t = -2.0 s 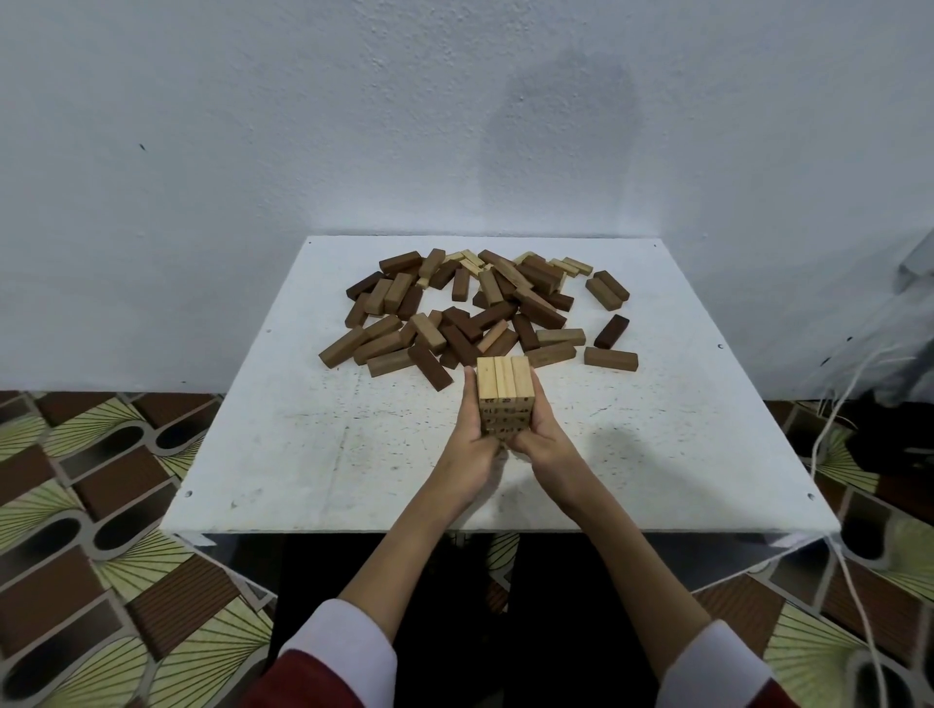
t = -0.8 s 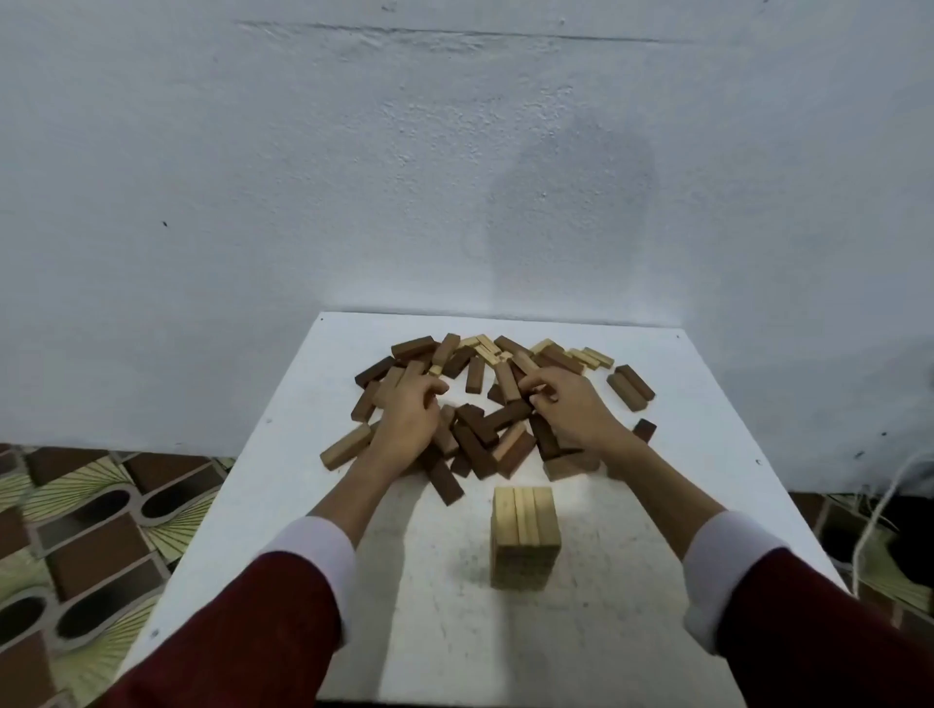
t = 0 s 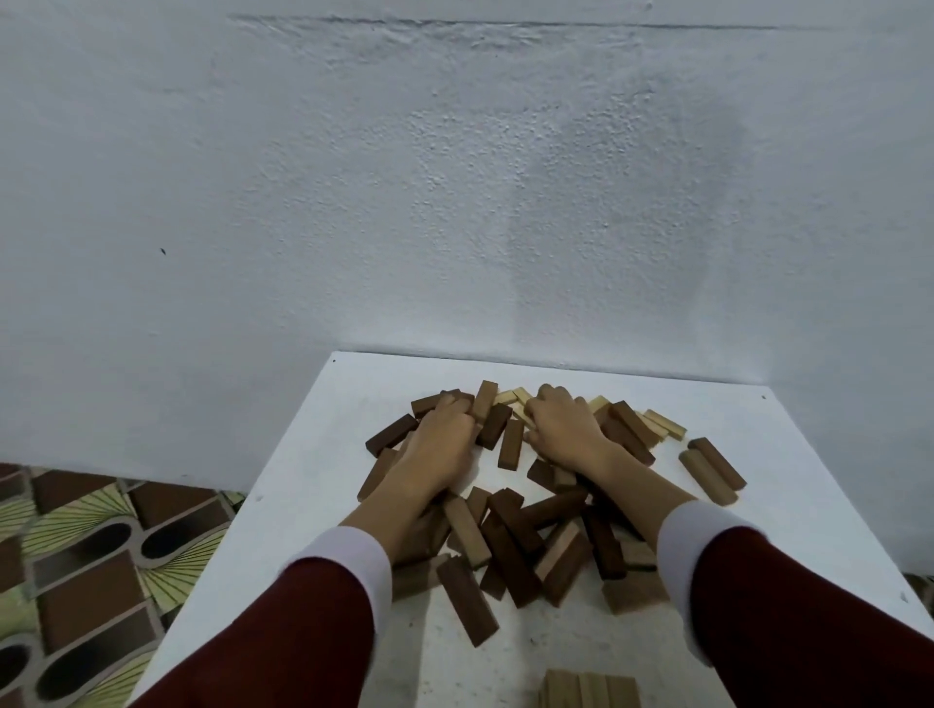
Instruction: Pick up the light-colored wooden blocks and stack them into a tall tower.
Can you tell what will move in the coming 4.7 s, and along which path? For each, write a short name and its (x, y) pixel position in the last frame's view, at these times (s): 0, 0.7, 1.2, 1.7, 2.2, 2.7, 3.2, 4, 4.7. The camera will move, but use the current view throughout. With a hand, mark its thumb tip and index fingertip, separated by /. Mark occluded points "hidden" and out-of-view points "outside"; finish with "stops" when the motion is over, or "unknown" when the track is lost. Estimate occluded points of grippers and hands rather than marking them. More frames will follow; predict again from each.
set of light wooden blocks: hidden hidden hidden (492, 439) (531, 444) (437, 592) (386, 695) outside outside
left hand: (474, 433)/(468, 428) (488, 442)/(497, 396) (492, 456)/(503, 411) (504, 462)/(505, 409) (535, 475)/(526, 398) (445, 633)/(434, 542) outside/(391, 650) outside/(386, 636) outside/(395, 635)
right hand: (526, 423)/(532, 410) (569, 422)/(549, 432) (577, 455)/(545, 450) (558, 442)/(561, 446) (536, 445)/(557, 443) (455, 552)/(470, 477) (428, 707)/(413, 652) outside/(419, 641) outside/(435, 645)

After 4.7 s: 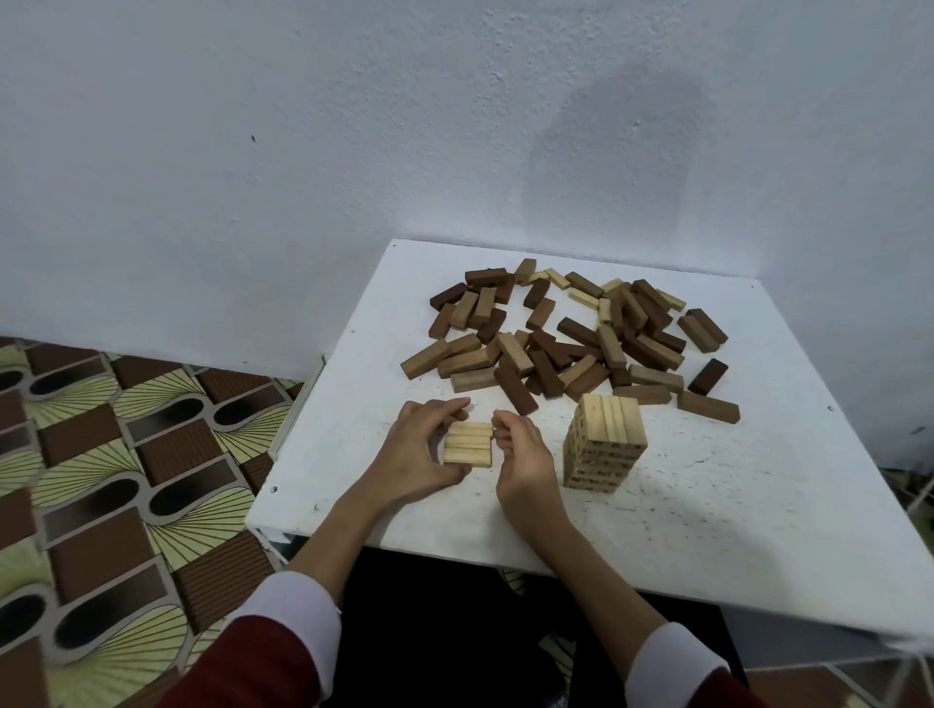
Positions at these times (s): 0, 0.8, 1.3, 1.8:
set of light wooden blocks: (468, 444) (468, 443) (459, 404) (586, 362)
left hand: (467, 464)/(472, 397) (468, 465)/(467, 398) (466, 427)/(449, 360) (584, 394)/(575, 298)
right hand: (514, 453)/(497, 410) (515, 454)/(497, 412) (484, 425)/(474, 383) (602, 391)/(594, 324)

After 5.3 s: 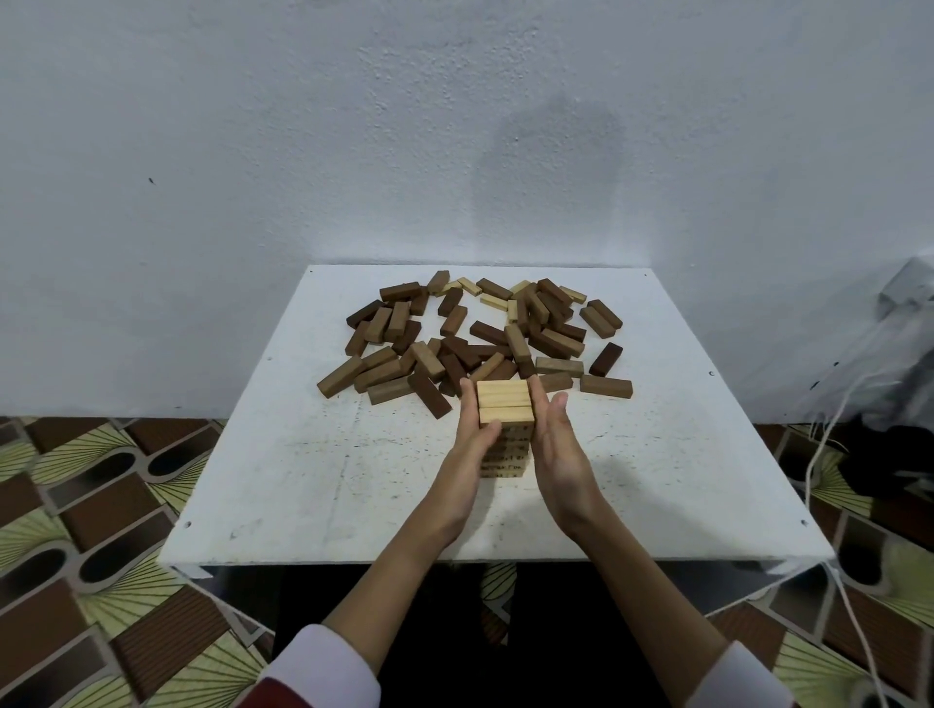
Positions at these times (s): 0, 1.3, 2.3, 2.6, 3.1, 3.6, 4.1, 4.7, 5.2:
set of light wooden blocks: hidden hidden hidden hidden hidden hidden (492, 301) (493, 226) (427, 251)
left hand: (491, 411)/(472, 369) (494, 435)/(476, 378) (477, 457)/(459, 374) (417, 371)/(425, 322) (464, 300)/(481, 295) (483, 305)/(499, 293) (474, 304)/(483, 295) (493, 238)/(484, 216) (426, 255)/(418, 227)
right hand: (545, 395)/(524, 372) (517, 435)/(524, 375) (531, 443)/(535, 367) (563, 359)/(549, 340) (515, 313)/(502, 308) (510, 306)/(503, 307) (524, 305)/(509, 311) (496, 240)/(505, 250) (441, 262)/(457, 276)

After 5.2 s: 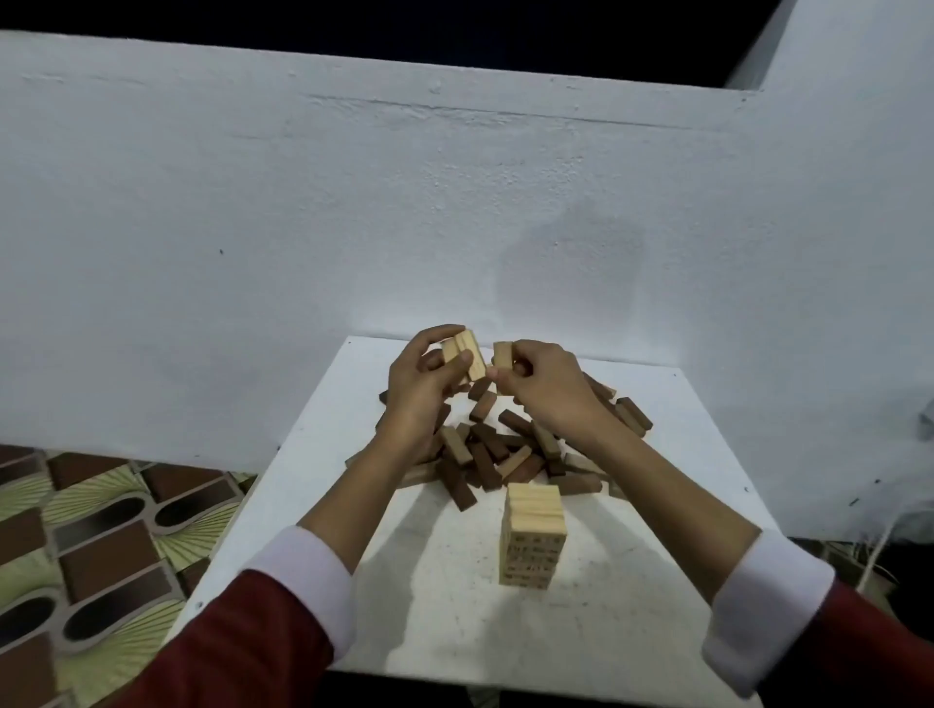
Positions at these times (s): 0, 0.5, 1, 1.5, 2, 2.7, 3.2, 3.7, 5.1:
set of light wooden blocks: (473, 355) (413, 514) (416, 538) (407, 540) (407, 542) (409, 549) (411, 553) (410, 552) (518, 482)
left hand: (471, 357)/(467, 331) (417, 529)/(417, 503) (397, 513)/(406, 494) (361, 548)/(404, 504) (379, 560)/(403, 501) (408, 574)/(417, 498) (409, 579)/(416, 496) (408, 580)/(420, 501) (516, 510)/(509, 410)
right hand: (486, 367)/(500, 382) (428, 537)/(425, 490) (442, 544)/(440, 502) (446, 562)/(431, 511) (439, 561)/(434, 511) (416, 574)/(430, 517) (411, 575)/(429, 504) (410, 575)/(428, 504) (523, 509)/(520, 427)

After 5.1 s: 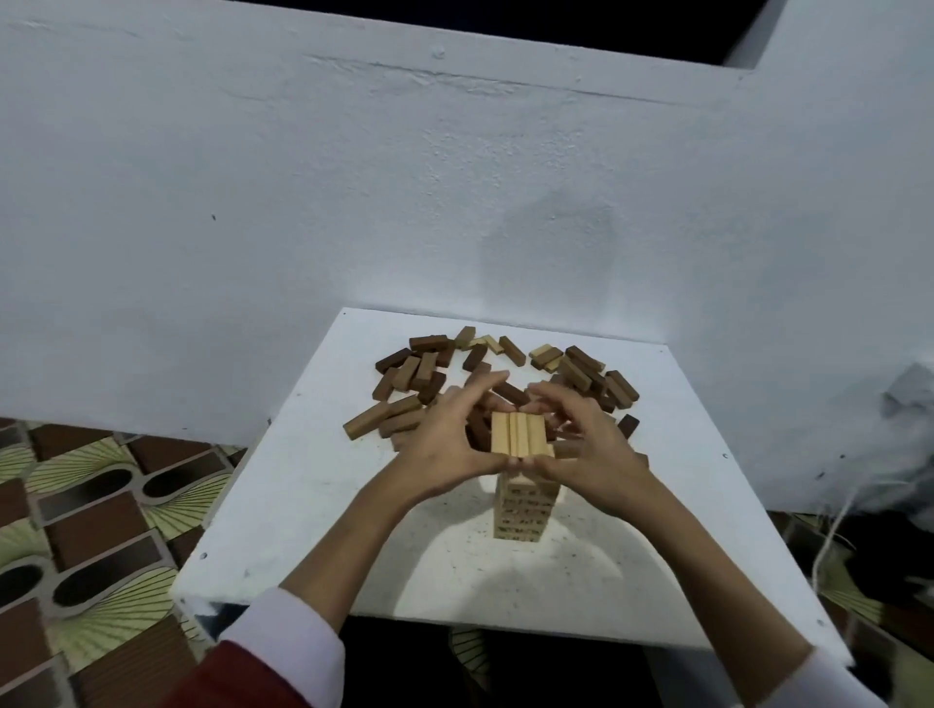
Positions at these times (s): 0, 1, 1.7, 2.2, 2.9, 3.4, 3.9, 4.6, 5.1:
set of light wooden blocks: (520, 435) (532, 458) stops
left hand: (517, 462)/(511, 369) (545, 485)/(530, 392) (542, 482)/(530, 396) (559, 465)/(526, 398) (527, 461)/(514, 421) (522, 463)/(508, 418) (522, 466)/(508, 419) (522, 466)/(506, 420) (514, 464)/(503, 420)
right hand: (524, 461)/(522, 384) (537, 485)/(547, 407) (535, 482)/(541, 406) (540, 462)/(548, 406) (592, 458)/(554, 432) stops

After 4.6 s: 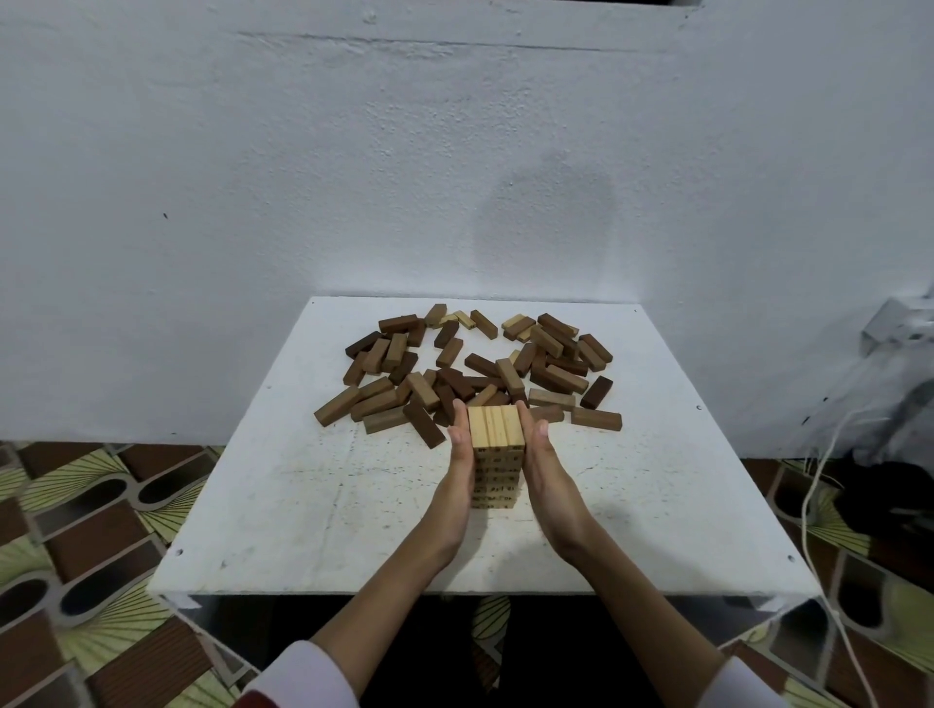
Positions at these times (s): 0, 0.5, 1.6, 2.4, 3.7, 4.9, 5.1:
set of light wooden blocks: hidden hidden hidden (473, 327) (473, 294) (376, 475) (383, 479)
left hand: (465, 433)/(465, 391) (459, 432)/(462, 392) (442, 327)/(449, 320) (439, 321)/(443, 318) (477, 289)/(480, 298) (372, 463)/(351, 474) (378, 465)/(353, 475)
right hand: (539, 423)/(516, 396) (542, 424)/(519, 397) (514, 356)/(501, 352) (487, 324)/(480, 328) (473, 302)/(483, 278) (394, 454)/(389, 443) (411, 476)/(398, 462)

